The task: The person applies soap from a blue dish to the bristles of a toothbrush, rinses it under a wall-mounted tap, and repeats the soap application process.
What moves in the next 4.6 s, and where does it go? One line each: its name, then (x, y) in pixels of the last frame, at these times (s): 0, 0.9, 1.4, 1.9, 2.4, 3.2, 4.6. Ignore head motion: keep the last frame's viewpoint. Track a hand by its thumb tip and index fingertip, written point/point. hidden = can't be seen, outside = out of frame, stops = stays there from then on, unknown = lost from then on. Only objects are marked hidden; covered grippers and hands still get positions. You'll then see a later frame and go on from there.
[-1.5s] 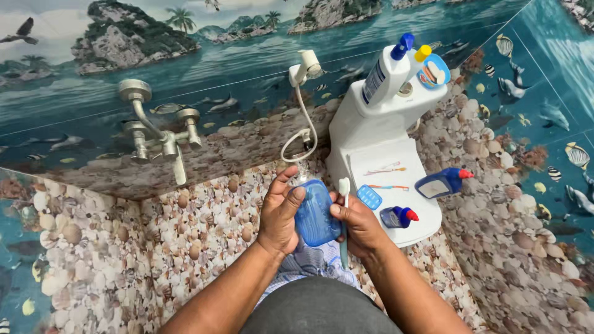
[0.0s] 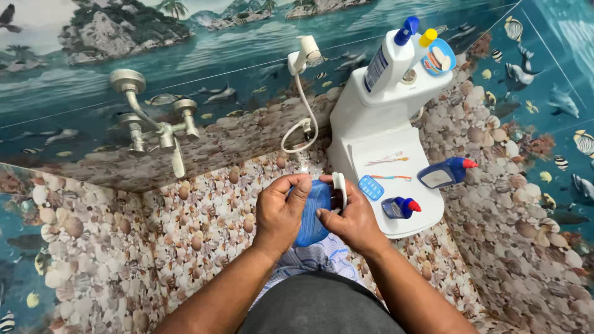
translucent blue soap dish: (312, 213) (316, 218) (318, 221) (319, 222) (325, 206) (286, 194) (304, 186)
pale green toothbrush with white head: (342, 202) (346, 201) (349, 200) (349, 202) (355, 201) (350, 239) (326, 191)
left hand: (308, 182)/(310, 182) (307, 187)/(313, 185) (310, 195)/(315, 191) (299, 198)/(296, 180) (327, 225)/(308, 177) (256, 201)/(288, 153) (283, 190)/(292, 150)
right hand: (318, 214)/(322, 181) (321, 207)/(324, 188) (327, 203)/(326, 192) (333, 192)/(327, 186) (335, 190)/(338, 178) (349, 234)/(339, 243) (329, 211)/(320, 180)

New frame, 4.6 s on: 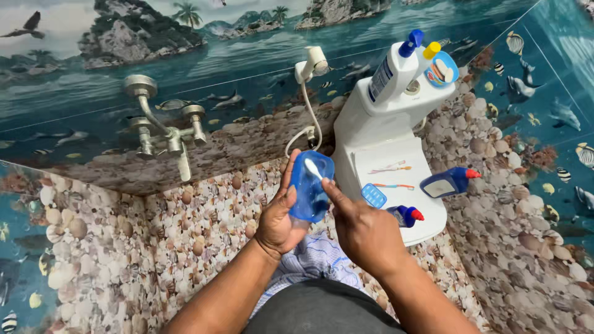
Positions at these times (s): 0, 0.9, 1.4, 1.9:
translucent blue soap dish: (310, 186) (302, 197) (298, 197) (303, 196)
pale green toothbrush with white head: (332, 192) (330, 205) (322, 219) (329, 193)
left hand: (291, 190)/(298, 152) (280, 197)/(297, 165) (271, 194)/(302, 171) (277, 194)/(302, 176)
right hand: (334, 212)/(326, 180) (339, 223)/(326, 191) (339, 244)/(319, 209) (338, 218)/(322, 186)

